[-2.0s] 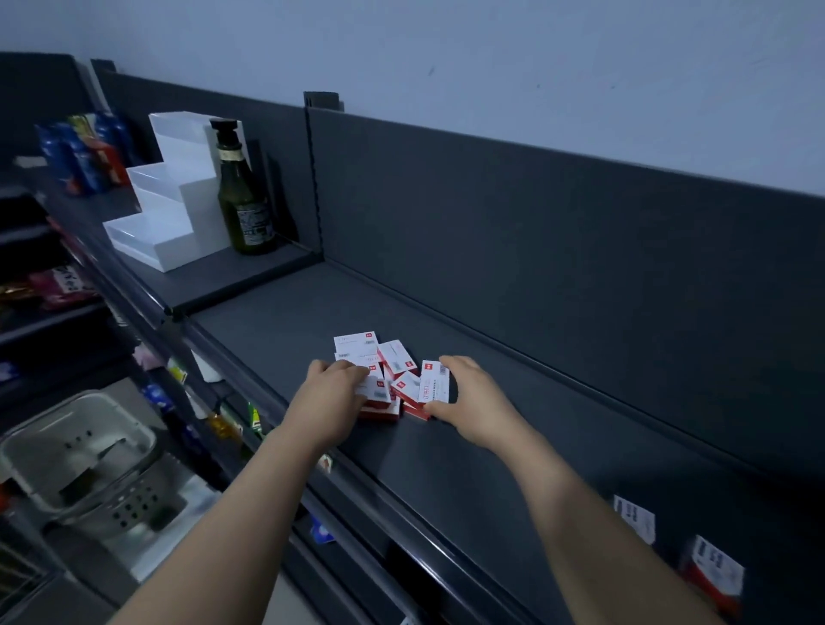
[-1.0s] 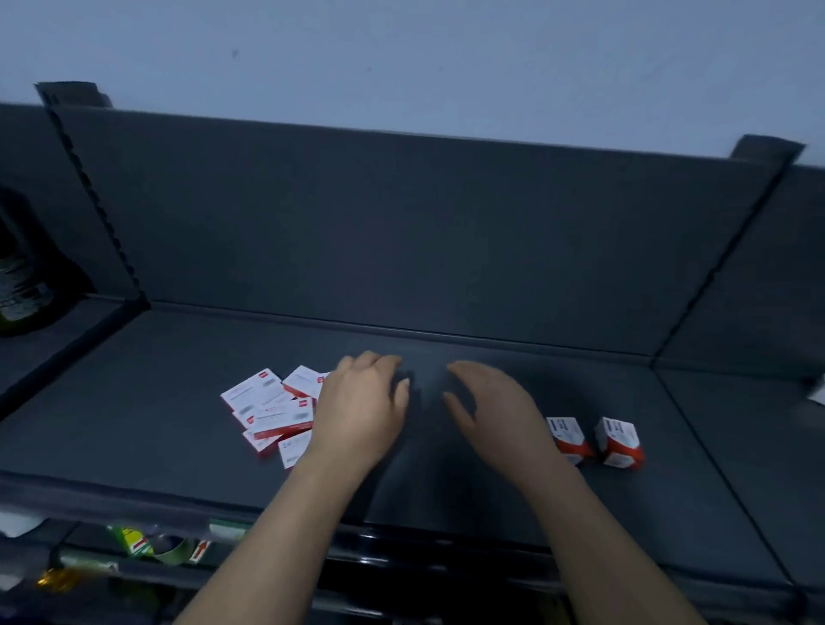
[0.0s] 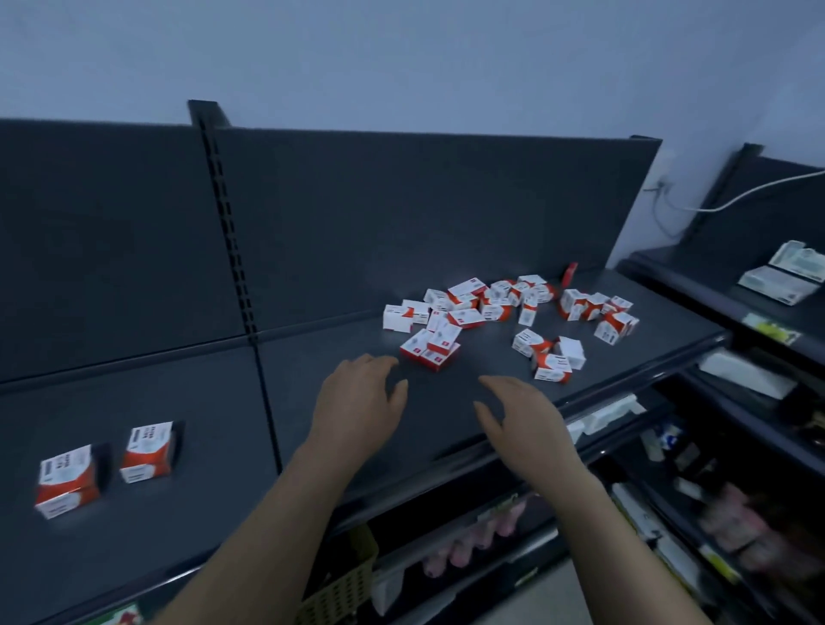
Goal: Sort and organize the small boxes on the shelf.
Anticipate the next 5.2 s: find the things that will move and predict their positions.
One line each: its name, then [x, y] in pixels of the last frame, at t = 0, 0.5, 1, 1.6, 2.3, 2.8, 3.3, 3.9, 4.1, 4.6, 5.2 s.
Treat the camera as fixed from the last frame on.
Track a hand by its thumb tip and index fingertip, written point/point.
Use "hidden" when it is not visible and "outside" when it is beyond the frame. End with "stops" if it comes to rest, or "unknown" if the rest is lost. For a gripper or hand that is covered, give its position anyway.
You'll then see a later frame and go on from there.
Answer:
orange-white paper clip box: [528, 311] [528, 311] [528, 311] [537, 302] [419, 322] [184, 462] [110, 490] [95, 489] stops
orange-white paper clip box: [572, 304] [572, 304] [572, 304] [569, 302] [461, 296] [278, 391] [194, 457] [180, 451] stops
left hand: [404, 373]/[396, 351] [478, 306]/[473, 298] [537, 291]/[527, 288] [548, 313]/[541, 285] [446, 329]/[423, 300] [206, 465]/[163, 440] [129, 486]/[81, 458] [217, 410]/[204, 389] [330, 371]/[320, 353] [549, 361]/[535, 334] [561, 366]/[548, 348]
right hand: [476, 400]/[479, 370] [540, 331]/[538, 323] [588, 301]/[584, 295] [568, 306]/[558, 284] [460, 303]/[454, 297] [294, 396]/[261, 378] [208, 470]/[194, 440] [275, 411]/[272, 371] [378, 382]/[377, 343] [577, 357]/[572, 329] [570, 347]/[566, 329]

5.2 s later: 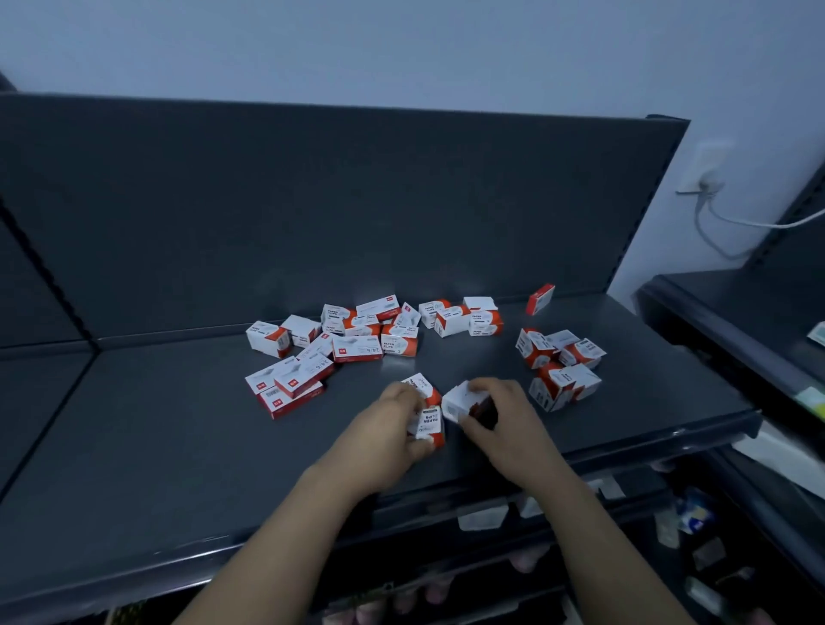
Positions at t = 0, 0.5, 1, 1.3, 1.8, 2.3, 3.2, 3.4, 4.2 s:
orange-white paper clip box: [429, 425] [292, 400] outside outside outside outside outside stops
orange-white paper clip box: [463, 402] [359, 391] outside outside outside outside stops
left hand: [434, 439]/[429, 408] [286, 381]/[283, 390] outside outside outside outside outside [52, 460]/[97, 428] [462, 378]/[470, 354]
right hand: [459, 413]/[464, 384] [353, 375]/[370, 396] outside outside outside outside [5, 472]/[66, 421] [111, 492]/[167, 437] [532, 442]/[542, 414]

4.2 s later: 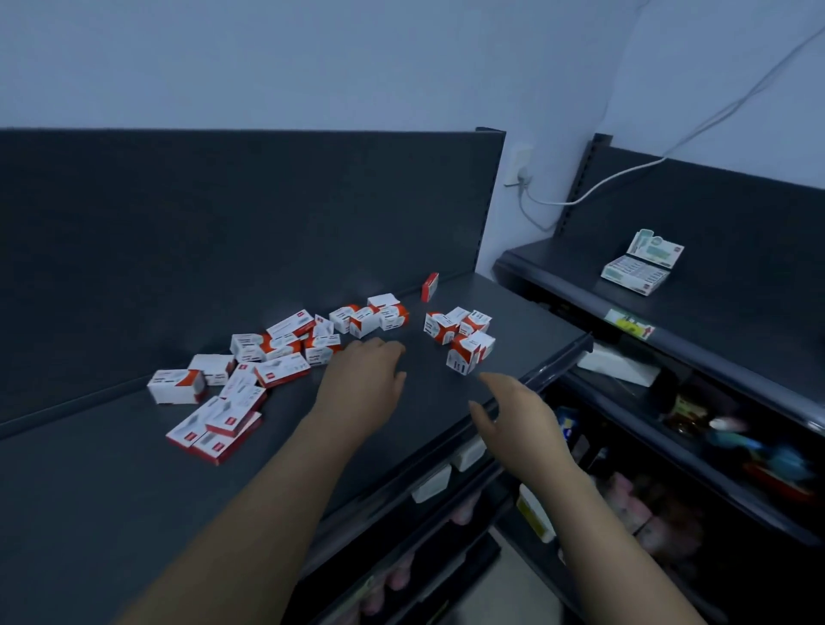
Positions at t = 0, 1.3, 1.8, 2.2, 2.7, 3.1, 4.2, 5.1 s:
orange-white paper clip box: [440, 327] [358, 320] [44, 521] outside outside outside outside outside
orange-white paper clip box: [463, 356] [418, 337] [185, 446] outside outside outside stops
left hand: [404, 364]/[404, 343] [355, 322]/[353, 306] [49, 518]/[31, 501] outside outside outside outside [382, 357]/[374, 349]
right hand: [472, 397]/[472, 374] [405, 344]/[411, 325] [172, 467]/[169, 432] outside outside outside [27, 569]/[44, 521] [459, 375]/[463, 350]

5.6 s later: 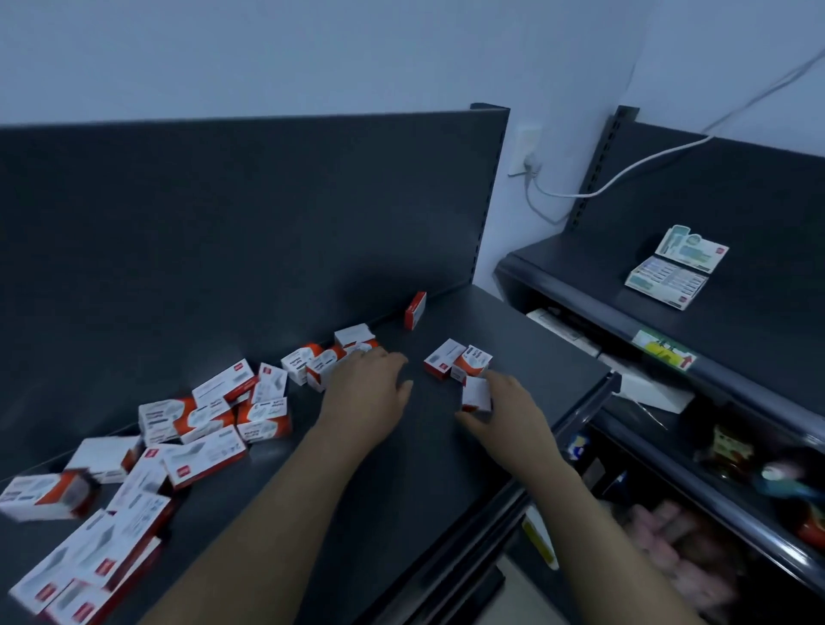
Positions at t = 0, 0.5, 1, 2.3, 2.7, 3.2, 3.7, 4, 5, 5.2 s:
orange-white paper clip box: [470, 363] [486, 360] [427, 356] hidden hidden hidden hidden hidden hidden hidden
orange-white paper clip box: [476, 394] [523, 378] [486, 359] outside outside outside outside outside stops
left hand: [413, 371]/[406, 353] [482, 373]/[484, 323] [440, 370]/[421, 318] unknown
right hand: [457, 410]/[474, 381] [504, 388]/[526, 363] [471, 364]/[482, 336] outside outside outside outside outside [403, 450]/[407, 410] [419, 415]/[423, 386]

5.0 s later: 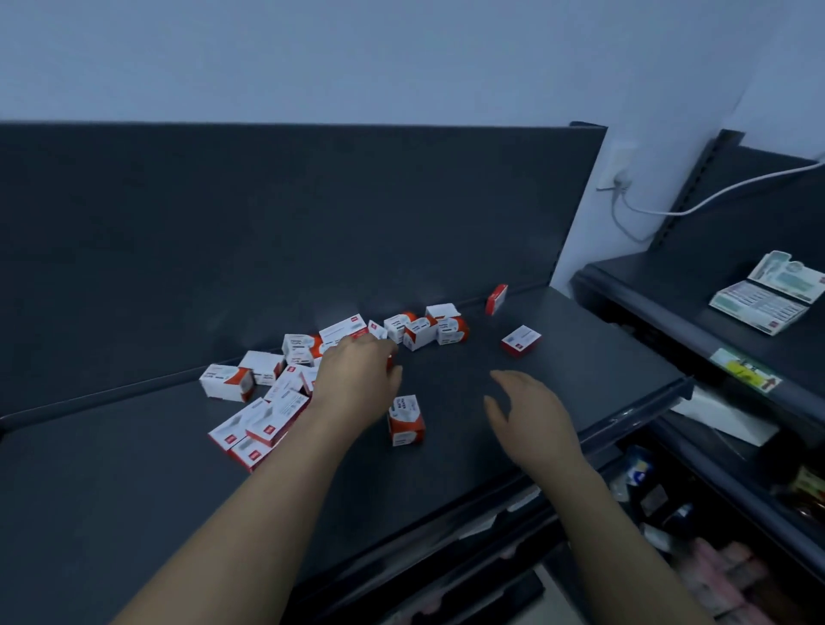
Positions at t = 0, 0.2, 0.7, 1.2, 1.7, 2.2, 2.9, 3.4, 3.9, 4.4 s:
flat red-white staple box: [496, 299] [496, 299] [496, 299] [500, 294] [455, 288] [237, 343] outside hidden hidden hidden
flat red-white staple box: [521, 340] [521, 340] [521, 340] [537, 325] [489, 313] [296, 325] outside outside outside hidden
left hand: [397, 357]/[395, 348] [416, 337]/[413, 333] [465, 304]/[457, 302] [498, 294]/[489, 299] [440, 285]/[443, 282] [206, 352]/[215, 332] outside unknown
right hand: [488, 393]/[492, 365] [501, 372]/[505, 352] [511, 344]/[528, 333] [528, 335]/[534, 314] [495, 322]/[489, 305] [303, 335]/[301, 322] outside outside outside outside

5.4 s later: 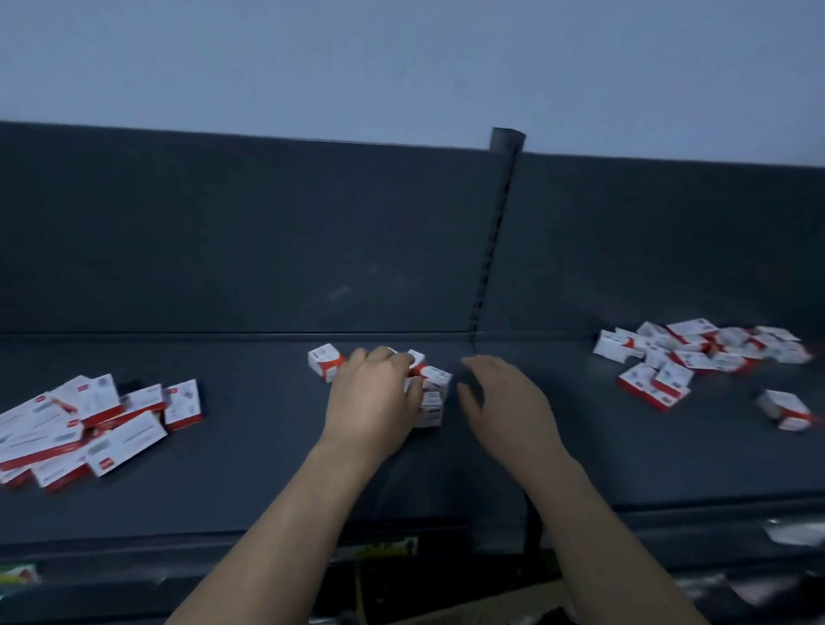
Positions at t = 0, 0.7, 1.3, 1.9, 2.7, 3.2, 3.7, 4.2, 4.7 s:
flat red-white staple box: [696, 361] [696, 361] [696, 361] [685, 332] [662, 337] [563, 361] [289, 481] [123, 448] [22, 418]
flat red-white staple box: [691, 329] [691, 329] [691, 329] [692, 329] [695, 323] [600, 318] [376, 402] [236, 384] [188, 388]
left hand: [412, 367]/[409, 359] [717, 374]/[695, 366] [705, 361]/[692, 349] [694, 338]/[680, 317] [671, 341]/[651, 318] [574, 371]/[553, 343] [291, 497]/[253, 451] [118, 464]/[84, 439] [24, 425]/outside
right hand: [462, 379]/[461, 357] [793, 423]/[788, 397] [790, 370]/[786, 354] [708, 333]/[701, 320] [709, 331]/[702, 314] [616, 330]/[612, 305] [397, 427]/[381, 386] [251, 404]/[239, 376] [171, 403]/[208, 387]

